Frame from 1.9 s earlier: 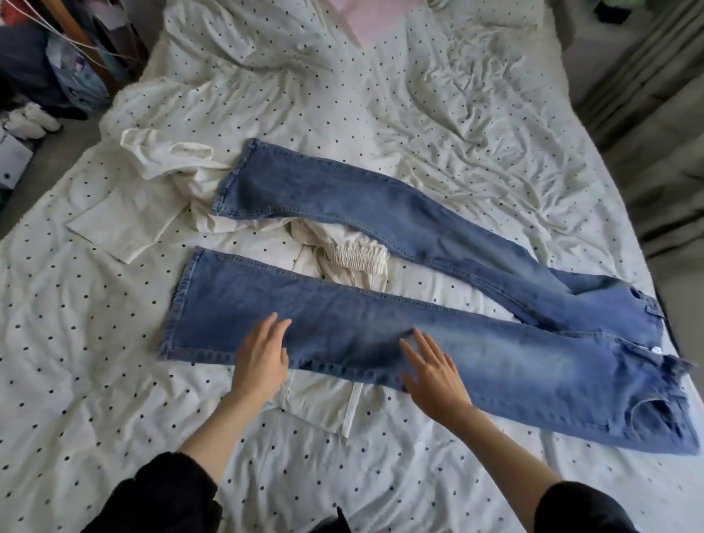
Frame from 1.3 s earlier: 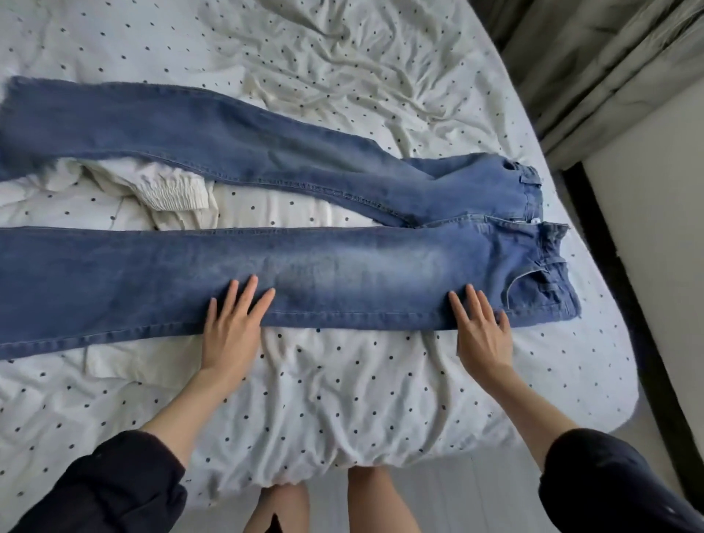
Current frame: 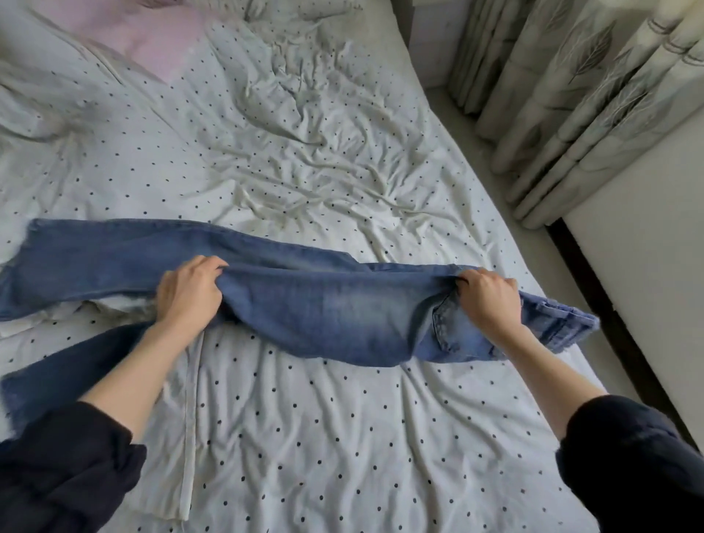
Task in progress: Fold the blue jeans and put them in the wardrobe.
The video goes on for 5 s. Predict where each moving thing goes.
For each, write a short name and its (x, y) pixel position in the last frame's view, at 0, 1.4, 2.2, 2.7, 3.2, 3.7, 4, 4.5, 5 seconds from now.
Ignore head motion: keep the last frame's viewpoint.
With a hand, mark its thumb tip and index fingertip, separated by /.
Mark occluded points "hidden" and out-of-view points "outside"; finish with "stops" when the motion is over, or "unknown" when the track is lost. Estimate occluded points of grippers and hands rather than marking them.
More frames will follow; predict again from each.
blue jeans: (319, 308) (276, 283) (254, 273) (234, 275) (216, 267) (214, 272) (193, 268) (231, 275) (260, 274)
left hand: (207, 273)/(219, 264) (118, 356)/(118, 346) (111, 222)/(113, 205) (2, 245)/(19, 242) (17, 239)/(23, 241) (13, 298)/(16, 301) outside (164, 305)/(173, 281) (105, 278)/(100, 265)
right hand: (469, 278)/(461, 277) (225, 306)/(235, 274) (189, 256)/(208, 233) (44, 242)/(73, 229) (51, 271)/(45, 236) (22, 317)/(62, 283) (20, 291)/(56, 280) (183, 223)/(199, 215) (146, 234)/(158, 207)

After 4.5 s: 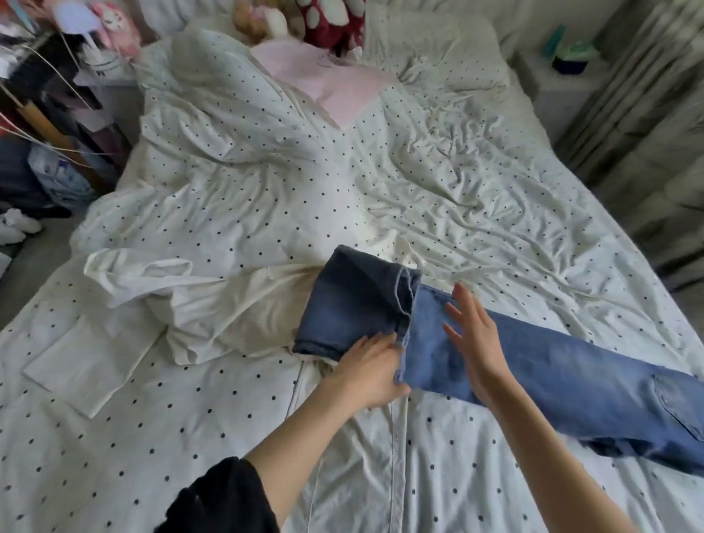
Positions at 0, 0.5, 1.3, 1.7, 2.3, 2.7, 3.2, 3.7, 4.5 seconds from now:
blue jeans: (517, 363) (491, 352) (524, 371) (636, 398) (602, 397) (619, 428) (674, 428) (656, 433) outside
left hand: (405, 373)/(401, 344) (336, 328)/(313, 308) (348, 317)/(350, 310) (533, 372)/(523, 346) (434, 340)/(433, 347) (469, 362)/(468, 355) (700, 467)/(661, 421) (556, 420)/(557, 419) outside
right hand: (457, 292)/(451, 281) (367, 285)/(375, 257) (403, 339)/(389, 321) (575, 342)/(545, 333) (499, 380)/(505, 347) (511, 398)/(501, 367) outside (631, 468)/(617, 422) outside

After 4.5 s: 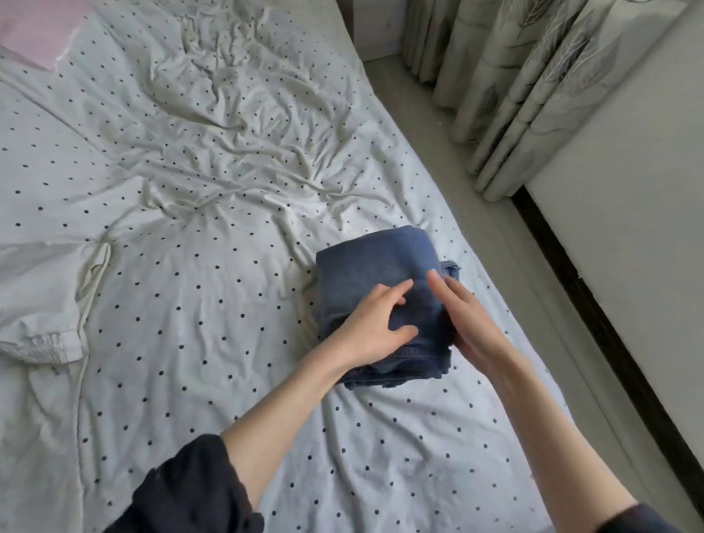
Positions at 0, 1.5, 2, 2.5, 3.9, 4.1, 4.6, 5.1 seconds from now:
blue jeans: (385, 297) (392, 310) (394, 310) (424, 354) hidden hidden hidden hidden
left hand: (414, 327)/(413, 283) (368, 316)/(336, 272) (349, 311)/(348, 304) (356, 339)/(363, 324) unknown
right hand: (422, 274)/(409, 278) (448, 311)/(460, 291) (446, 304)/(438, 308) (500, 364)/(497, 364) unknown

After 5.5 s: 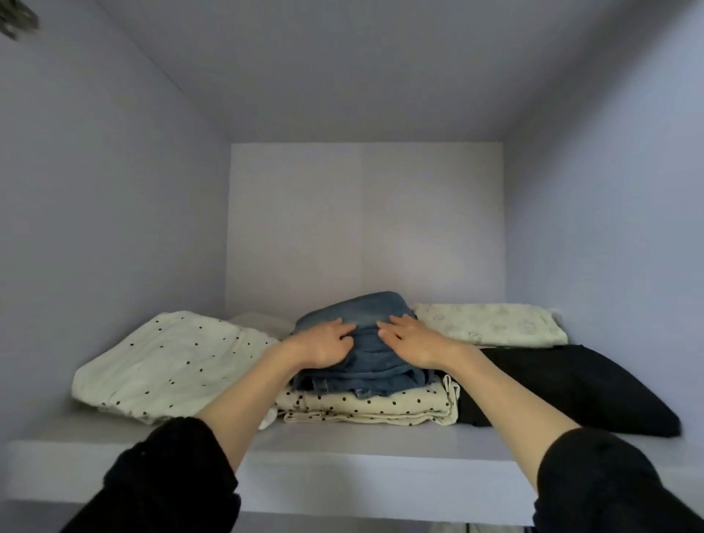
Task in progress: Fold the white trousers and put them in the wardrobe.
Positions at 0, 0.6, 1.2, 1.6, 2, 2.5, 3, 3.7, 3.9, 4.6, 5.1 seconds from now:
blue jeans: (363, 346) (372, 378) hidden hidden hidden hidden hidden hidden hidden hidden hidden
left hand: (351, 329)/(354, 314) (93, 515)/(129, 448) unknown
right hand: (378, 327)/(377, 315) (234, 482)/(232, 432) unknown

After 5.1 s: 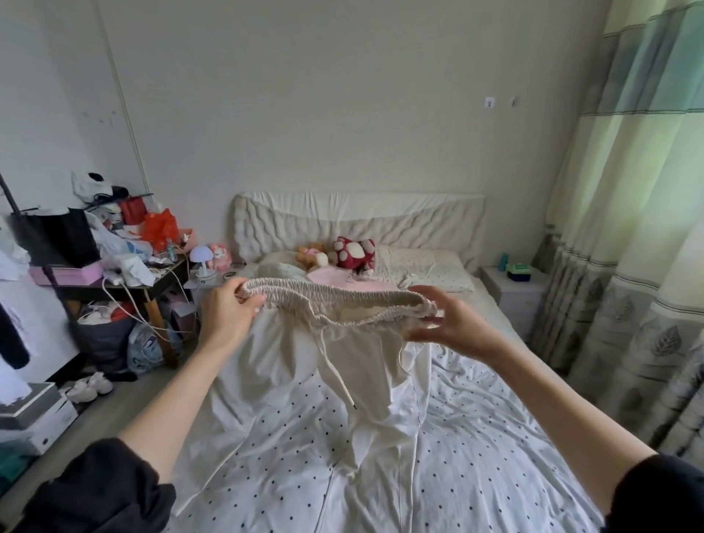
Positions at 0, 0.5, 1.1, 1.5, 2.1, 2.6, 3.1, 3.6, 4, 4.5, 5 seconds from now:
white trousers: (347, 379) (326, 287) (478, 451) (573, 513) outside (528, 509) outside outside outside outside (443, 532)
left hand: (263, 295)/(253, 287) (218, 102)/(202, 87) (462, 307)/(463, 298) (589, 381)/(588, 371) (636, 520)/(635, 501) outside outside outside outside (262, 532)/outside (256, 520)/(246, 526)
right hand: (404, 338)/(405, 295) (413, 117)/(420, 131) (626, 401)/(610, 398) outside outside outside outside outside (465, 517)/(468, 517) outside/(387, 520) (372, 511)/(385, 518)

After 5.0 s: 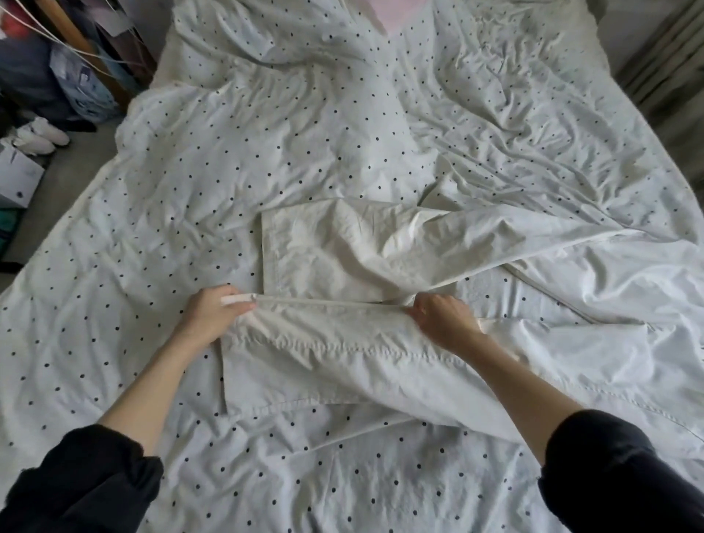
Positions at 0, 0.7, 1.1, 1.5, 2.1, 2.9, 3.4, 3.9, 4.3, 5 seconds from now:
white trousers: (495, 330) (496, 337) (488, 333) (482, 331) (501, 335) (502, 252) (490, 259) (479, 278) (474, 305) (474, 305)
left hand: (256, 303)/(245, 310) (217, 374)/(218, 382) (203, 386)/(199, 394) (206, 381)/(201, 371) (280, 248)/(276, 255) (286, 162)/(284, 174) (237, 170)/(231, 171) (223, 223)/(217, 229) (245, 272)/(239, 246) (445, 468)/(468, 400)
right hand: (404, 300)/(417, 306) (411, 383)/(419, 348) (406, 382)/(424, 332) (408, 366)/(418, 331) (413, 295)/(407, 260) (390, 244)/(392, 200) (361, 242)/(374, 192) (396, 265)/(392, 238) (371, 322)/(372, 291) (576, 444)/(561, 404)

